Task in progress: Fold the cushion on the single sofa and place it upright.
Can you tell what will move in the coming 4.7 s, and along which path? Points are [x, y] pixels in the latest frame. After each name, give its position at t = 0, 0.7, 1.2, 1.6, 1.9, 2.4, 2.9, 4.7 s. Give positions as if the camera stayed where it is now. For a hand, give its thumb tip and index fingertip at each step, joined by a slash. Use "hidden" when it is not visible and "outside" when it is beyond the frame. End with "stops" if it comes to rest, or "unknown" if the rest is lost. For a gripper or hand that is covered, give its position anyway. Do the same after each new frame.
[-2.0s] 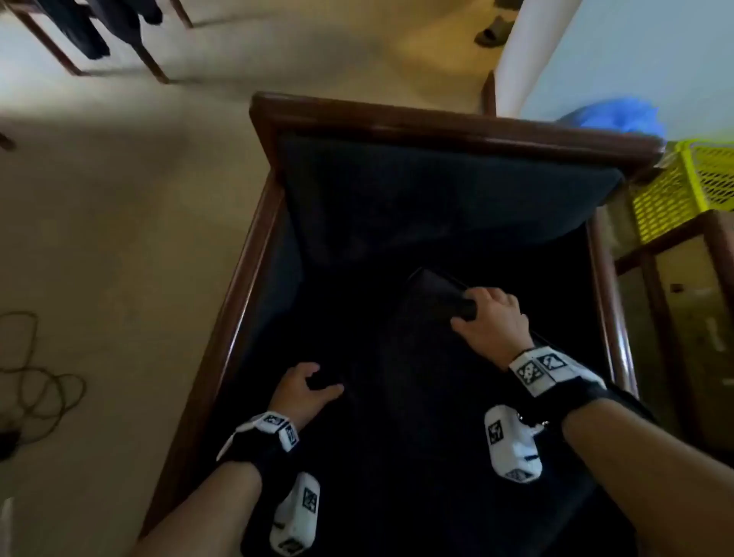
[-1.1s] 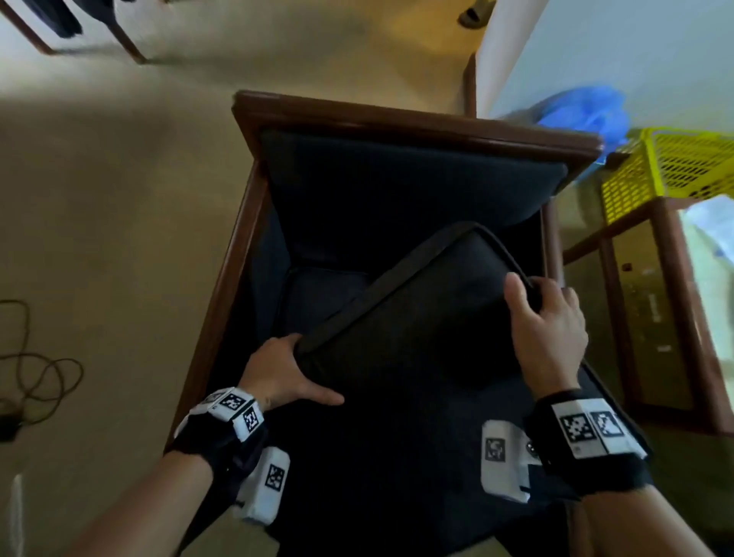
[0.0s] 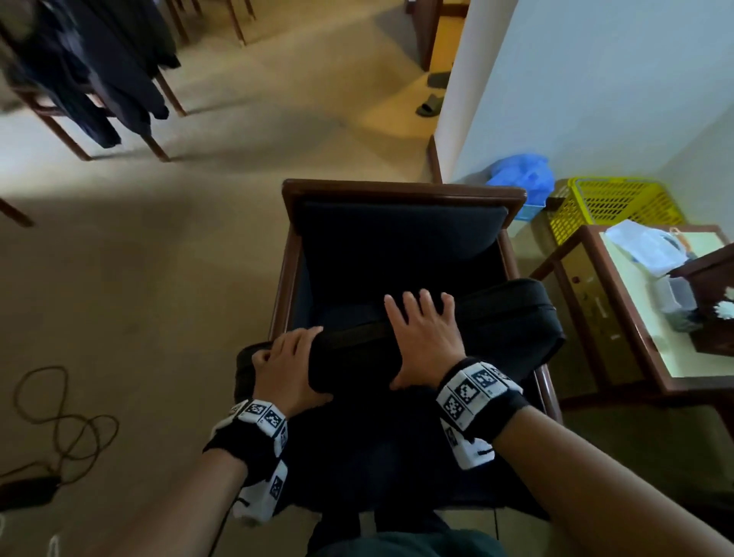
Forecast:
dark grey square cushion: [390, 379] [426, 407] [421, 393] [460, 406] [451, 423] [484, 418] [448, 419] [405, 246]
left hand: [333, 394]/[317, 327] [362, 368]/[372, 265] [484, 411]/[492, 321] [363, 375]/[360, 295] [391, 398]/[386, 330] [511, 371]/[511, 286] [365, 416]/[357, 329] unknown
right hand: [386, 385]/[390, 295] [518, 407]/[536, 344] [462, 402]/[480, 330] [559, 428]/[560, 328] [439, 422]/[446, 326] [512, 391]/[517, 296] [541, 424]/[555, 313] unknown

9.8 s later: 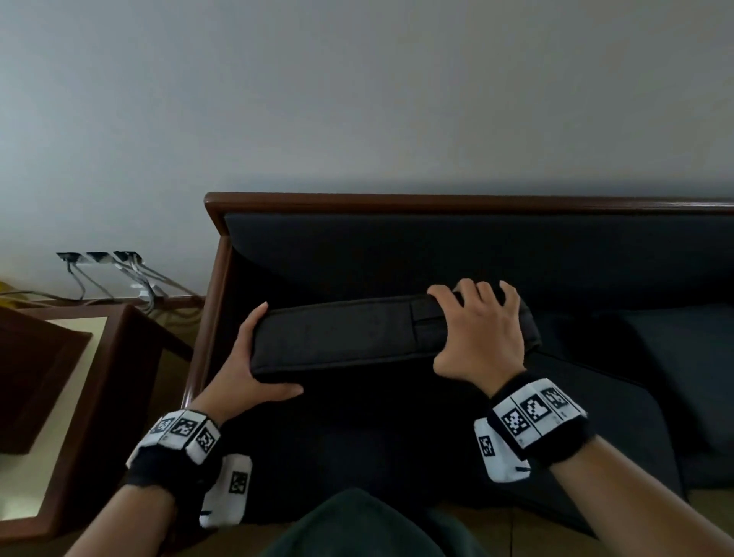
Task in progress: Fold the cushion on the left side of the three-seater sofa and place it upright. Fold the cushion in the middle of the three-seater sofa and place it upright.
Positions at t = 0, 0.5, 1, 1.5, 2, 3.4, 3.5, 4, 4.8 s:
dark grey square cushion: [384, 368] [375, 364] [385, 368] [390, 378] [417, 365] [312, 299] stops
left hand: [303, 399]/[273, 302] [331, 351]/[302, 281] [366, 382]/[345, 297] [288, 374]/[285, 353] [293, 337]/[276, 351] unknown
right hand: [439, 358]/[431, 296] [467, 372]/[471, 311] [432, 384]/[443, 298] [488, 343]/[488, 290] [575, 335]/[567, 329] unknown

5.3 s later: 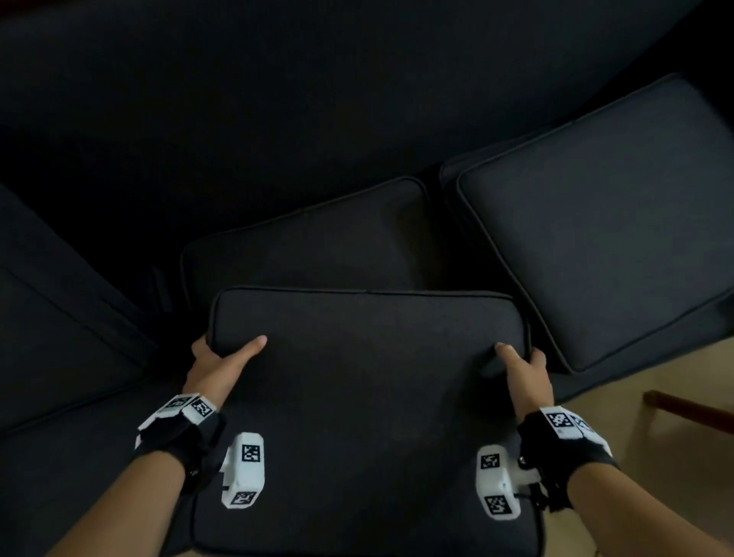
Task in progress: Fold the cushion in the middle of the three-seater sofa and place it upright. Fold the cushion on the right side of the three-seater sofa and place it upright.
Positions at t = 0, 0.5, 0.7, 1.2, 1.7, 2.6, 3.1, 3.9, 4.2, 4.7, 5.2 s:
dark grey square cushion: [369, 419] [330, 420] [302, 409] [318, 372] [351, 386] [258, 381] [341, 332] [311, 333] [298, 284] [253, 251] [253, 251]
left hand: [264, 337]/[214, 336] [35, 421]/[95, 397] outside outside outside unknown
right hand: [501, 345]/[530, 348] [554, 296]/[540, 305] [658, 317]/[576, 303] [309, 478]/[361, 323] outside/[15, 483] unknown

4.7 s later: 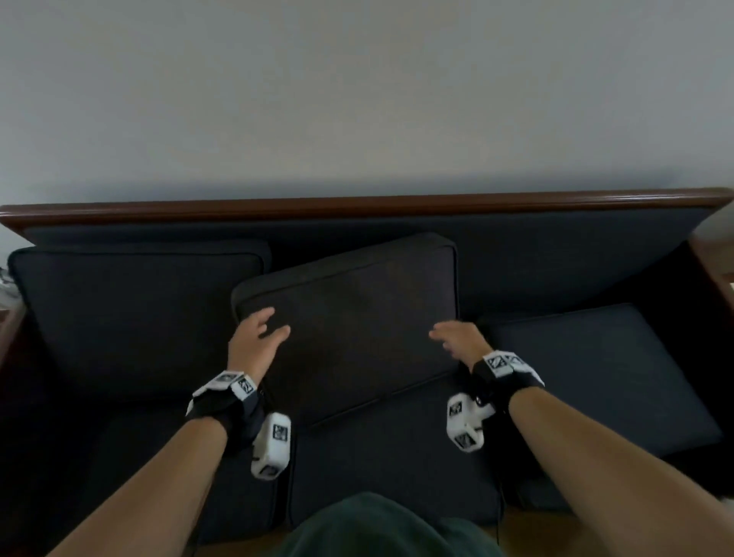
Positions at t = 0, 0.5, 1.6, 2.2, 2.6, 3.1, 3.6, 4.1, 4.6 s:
dark grey square cushion: [608, 379] [608, 379] [608, 379] [602, 376] [604, 378] [730, 407] outside outside outside

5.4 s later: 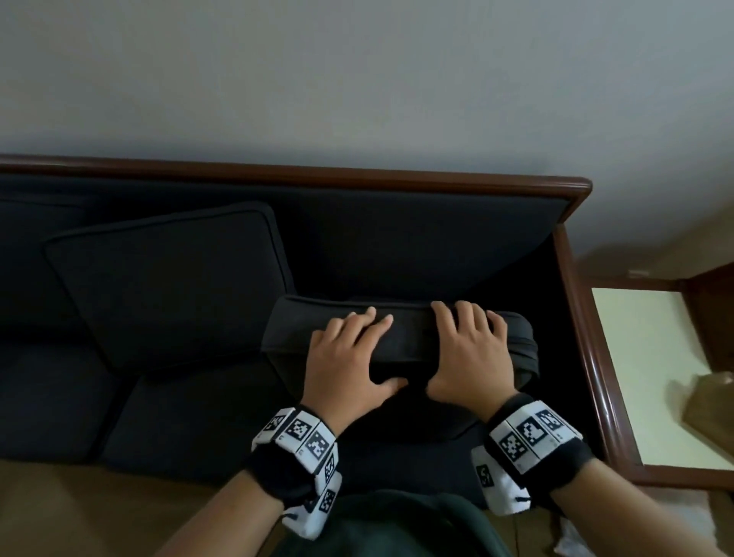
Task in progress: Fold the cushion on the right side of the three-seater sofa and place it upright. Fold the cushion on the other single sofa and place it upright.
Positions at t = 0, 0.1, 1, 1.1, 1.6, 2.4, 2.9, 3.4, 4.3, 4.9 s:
dark grey square cushion: [401, 356] [408, 358] [491, 397] [489, 396] [426, 409] [445, 351] [477, 273] [462, 280] hidden hidden
left hand: [404, 383]/[386, 323] [395, 378]/[382, 321] [417, 421]/[403, 330] [418, 416]/[410, 323] [402, 412]/[366, 360] [346, 299]/[328, 298] [402, 283]/[396, 265] unknown
right hand: [425, 387]/[436, 310] [436, 393]/[450, 319] [447, 410]/[477, 320] [465, 410]/[497, 314] [538, 389]/[541, 380] [559, 356]/[555, 363] [569, 304]/[577, 310] unknown

